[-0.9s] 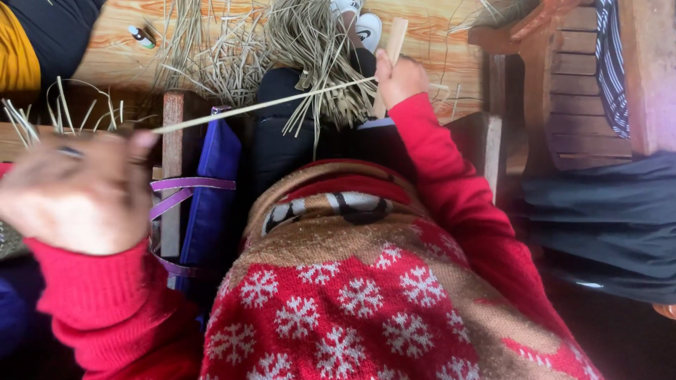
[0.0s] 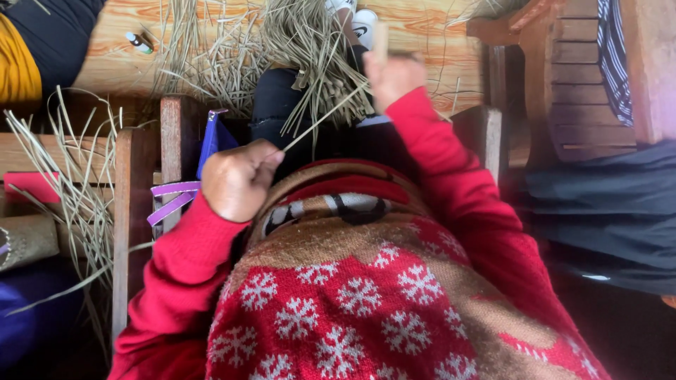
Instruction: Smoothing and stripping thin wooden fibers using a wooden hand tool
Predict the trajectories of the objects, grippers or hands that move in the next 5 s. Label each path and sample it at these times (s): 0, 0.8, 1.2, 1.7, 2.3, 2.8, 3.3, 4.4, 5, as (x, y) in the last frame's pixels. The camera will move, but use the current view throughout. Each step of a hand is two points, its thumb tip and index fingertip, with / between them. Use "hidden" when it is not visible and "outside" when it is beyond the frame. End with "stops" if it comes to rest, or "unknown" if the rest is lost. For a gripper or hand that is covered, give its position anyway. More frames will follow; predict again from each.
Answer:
flat wooden hand tool: (380, 63) (330, 125) (372, 80) (363, 88) (394, 72) (339, 114) (389, 73) (348, 78) (438, 47)
thin pale fiber strip: (322, 118) (252, 150) (316, 136) (312, 134) (318, 133) (315, 129) (298, 107) (306, 148) (285, 152)
left hand: (276, 155)/(276, 164) (319, 152)/(319, 155) (282, 160)/(285, 170) (299, 147)/(295, 157) (262, 163)/(268, 169) (310, 137)/(300, 151) (208, 138)/(222, 135) (310, 153)/(301, 169) (262, 165)/(266, 171)
right hand: (370, 49)/(379, 83) (306, 118)/(326, 138) (357, 76)/(371, 98) (349, 73)/(339, 96) (381, 59)/(393, 96) (322, 107)/(320, 115) (377, 55)/(377, 88) (337, 71)/(349, 103) (424, 41)/(423, 47)

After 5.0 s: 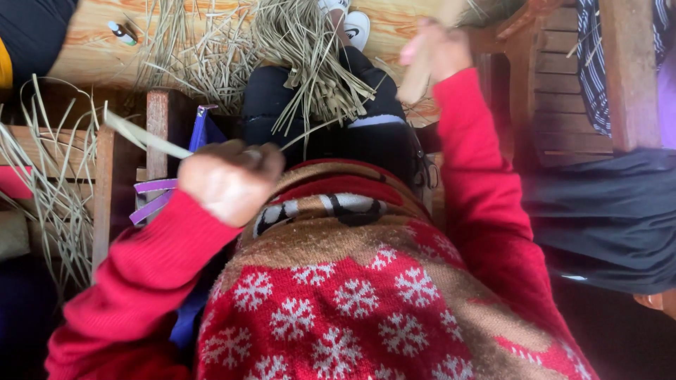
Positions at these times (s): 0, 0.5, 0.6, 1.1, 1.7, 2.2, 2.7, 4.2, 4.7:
flat wooden hand tool: (431, 47) (365, 92) (401, 80) (356, 97) (345, 97) (414, 58) (369, 64) (416, 57) (345, 96)
thin pale fiber strip: (280, 149) (331, 138) (327, 136) (330, 117) (322, 119) (314, 106) (322, 101) (262, 64) (313, 104)
left hand: (256, 162)/(261, 167) (299, 165)/(305, 164) (271, 173)/(280, 165) (304, 125)/(311, 124) (320, 121)/(316, 132) (206, 135)/(226, 136) (294, 109)/(295, 120) (124, 54)/(120, 85) (288, 102)/(296, 99)
right hand: (418, 41)/(416, 48) (351, 93)/(366, 101) (390, 67)/(394, 86) (338, 89)/(337, 105) (326, 89)/(327, 111) (403, 42)/(411, 74) (357, 49)/(347, 70) (404, 43)/(412, 76) (336, 87)/(331, 104)

